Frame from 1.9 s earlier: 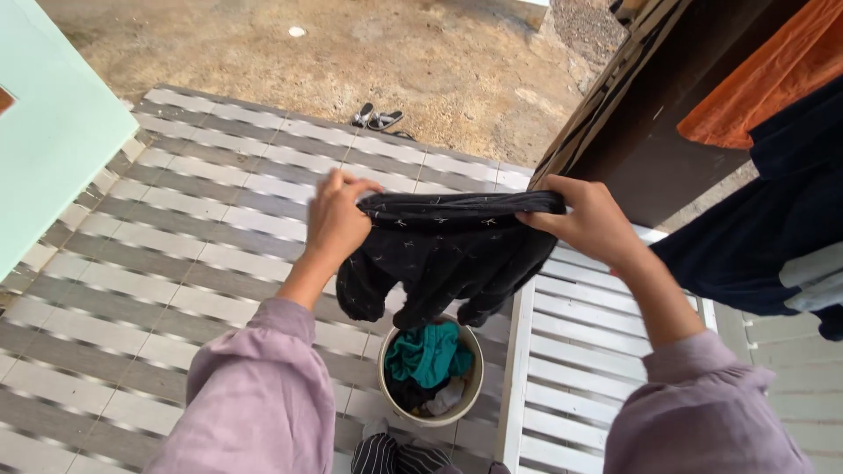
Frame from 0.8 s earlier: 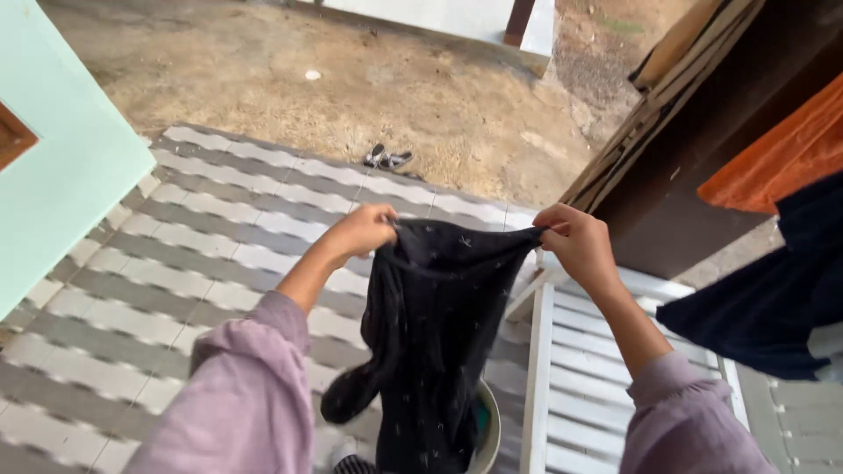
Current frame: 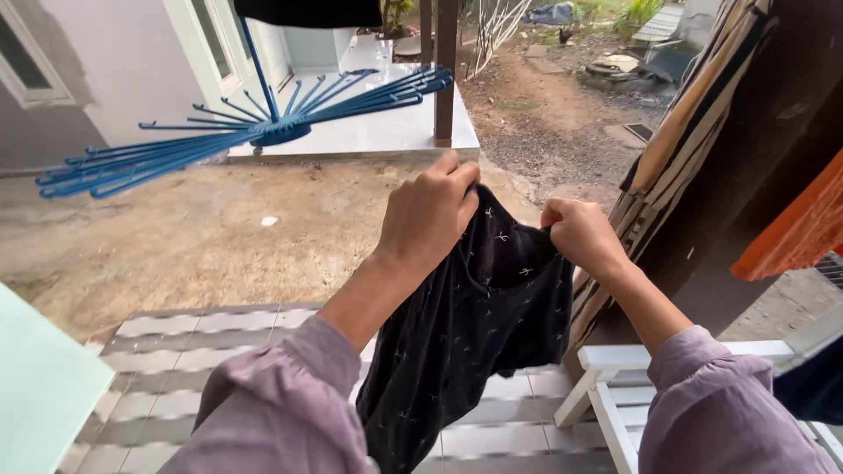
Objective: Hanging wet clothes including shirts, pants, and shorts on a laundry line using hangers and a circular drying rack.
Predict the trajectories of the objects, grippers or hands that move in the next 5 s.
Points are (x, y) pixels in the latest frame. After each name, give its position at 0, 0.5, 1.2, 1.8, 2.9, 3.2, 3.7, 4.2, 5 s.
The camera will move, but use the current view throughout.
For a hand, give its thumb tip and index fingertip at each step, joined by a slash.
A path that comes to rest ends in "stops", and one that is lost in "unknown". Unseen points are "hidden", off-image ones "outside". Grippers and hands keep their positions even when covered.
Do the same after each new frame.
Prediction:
black bow-print shirt: (454, 316) (451, 200) (462, 159) (464, 162) (462, 166) (460, 170) stops
left hand: (476, 192)/(473, 177) (485, 82)/(476, 77) (483, 65)/(472, 66) (483, 75)/(475, 76) (479, 77)/(472, 80) (481, 78)/(474, 81) (480, 80)/(474, 82) (477, 83)/(471, 84) (478, 89)/(473, 92)
right hand: (563, 224)/(546, 222) (537, 40)/(543, 45) (518, 8)/(533, 9) (541, 5)/outside outside outside outside outside outside

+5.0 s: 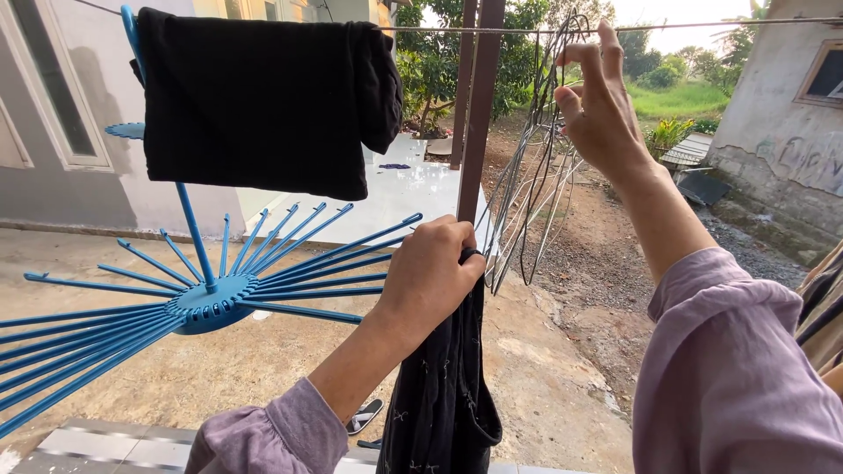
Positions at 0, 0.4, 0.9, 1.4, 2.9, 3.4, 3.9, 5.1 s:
black bow-print shirt: (437, 375) (431, 379) (432, 393) (439, 429) (461, 408) (473, 408) (498, 412) (512, 406)
wire hanger: hidden hidden (542, 213) (558, 223) (520, 209) (518, 205) (521, 207) (523, 219)
wire hanger: hidden hidden hidden hidden (572, 221) (580, 211) (594, 200) (668, 133)
left hand: (476, 257)/(469, 257) (470, 261)/(461, 261) (468, 257)/(456, 258) (476, 309)/(475, 295) (514, 291)/(526, 284) (513, 289)/(524, 284) (528, 292)/(540, 286) (548, 318)/(557, 312)
right hand: (564, 85)/(568, 55) (566, 100)/(572, 77) (555, 138)/(561, 119) (585, 141)/(591, 131) (550, 292)/(559, 299) (593, 265)/(580, 257) (597, 252)/(597, 249) (671, 66)/(693, 77)

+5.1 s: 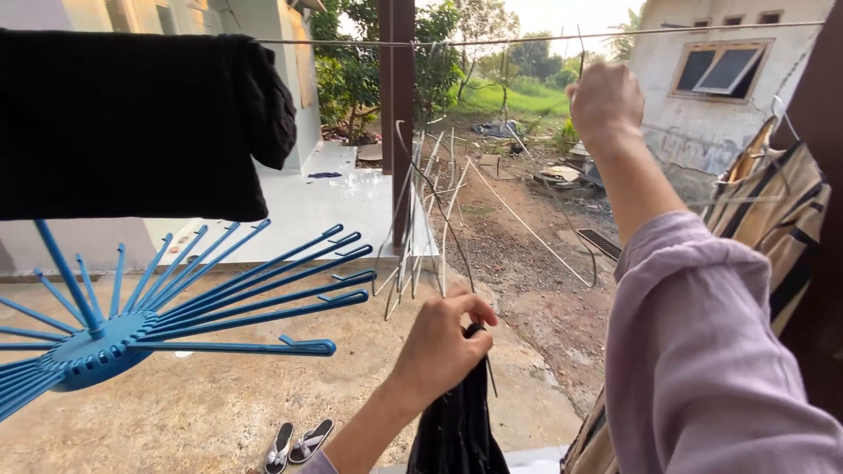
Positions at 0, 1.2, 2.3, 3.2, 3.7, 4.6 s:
black bow-print shirt: (456, 428) (431, 452) outside outside outside outside
wire hanger: (450, 237) (503, 208) (565, 186) outside hidden outside
wire hanger: (573, 145) (557, 150) (557, 150) hidden hidden hidden
left hand: (483, 333)/(491, 326) (449, 300)/(457, 227) (431, 302)/(448, 254) outside outside outside
right hand: (570, 85)/(588, 94) (541, 202)/(527, 161) (574, 241)/(566, 206) outside unknown

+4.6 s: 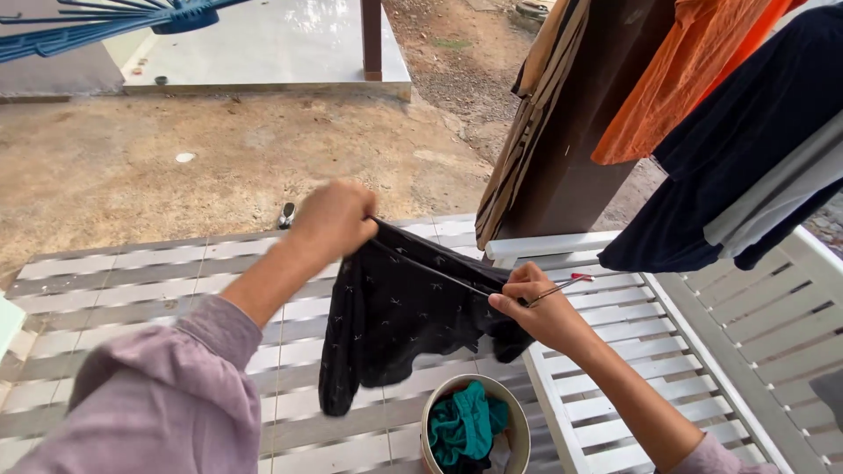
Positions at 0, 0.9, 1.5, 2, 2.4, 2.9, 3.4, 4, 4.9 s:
black bow-print shirt: (415, 309) (632, 424) outside outside outside outside outside outside outside
wire hanger: (481, 286) (803, 355) outside outside outside outside outside hidden hidden
left hand: (371, 225)/(367, 219) (712, 283)/(716, 270) outside outside outside outside outside outside (446, 420)/(442, 420)
right hand: (491, 300)/(502, 307) outside outside outside outside unknown

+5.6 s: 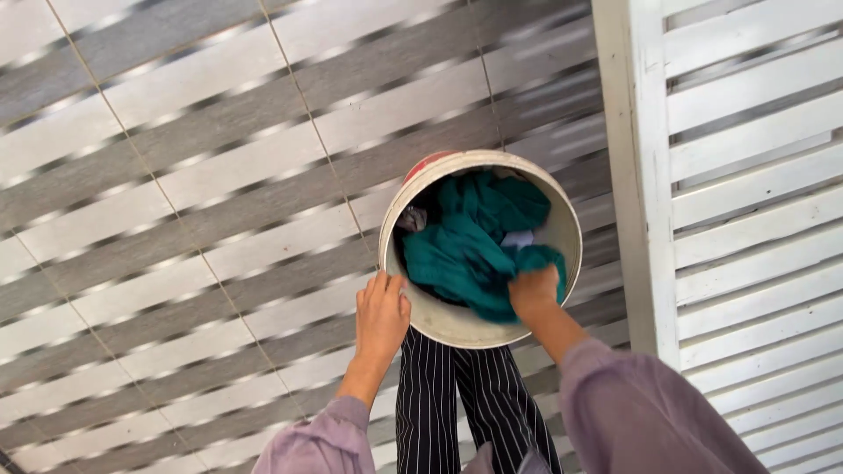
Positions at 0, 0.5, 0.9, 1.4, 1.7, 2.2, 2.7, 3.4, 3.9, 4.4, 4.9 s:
black bow-print pants: hidden hidden (456, 261) outside hidden hidden hidden hidden hidden hidden hidden
teal garment: (477, 250) (497, 282) stops
left hand: (402, 298)/(404, 285) (391, 287)/(390, 278) (389, 320)/(392, 305) (427, 379)/(436, 360) outside unknown
right hand: (519, 291)/(519, 295) (427, 222)/(433, 195) (491, 284)/(498, 274) outside/(622, 453) outside unknown

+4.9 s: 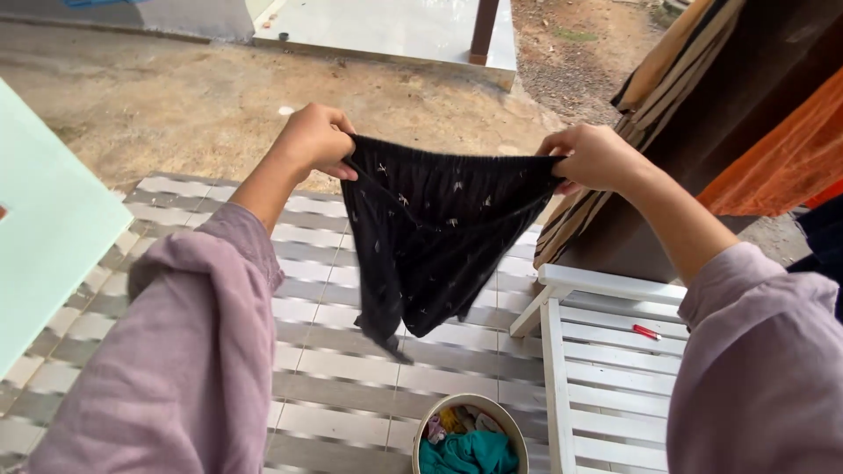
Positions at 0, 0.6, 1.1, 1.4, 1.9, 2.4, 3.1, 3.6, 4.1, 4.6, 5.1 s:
black bow-print pants: (435, 230) (434, 243) (409, 176) (406, 155) (440, 84) (464, 67) (454, 98) (450, 114) (463, 114) (481, 124) (508, 133)
wire hanger: hidden hidden hidden hidden outside outside outside (593, 34) (572, 37) (536, 102) (552, 43)
left hand: (346, 149)/(357, 140) (302, 155)/(323, 152) (383, 93)/(389, 103) (410, 17)/(423, 18) outside outside (511, 14)/(506, 15) (508, 29)/(505, 30) (519, 16)/(516, 14) outside (503, 45)/(500, 52)
right hand: (555, 161)/(546, 147) (547, 179)/(517, 168) (530, 71)/(527, 69) (497, 104)/(497, 102) outside outside outside (592, 20)/(591, 43) (627, 46)/(591, 58) (543, 107)/(549, 131) (543, 35)/(540, 59)

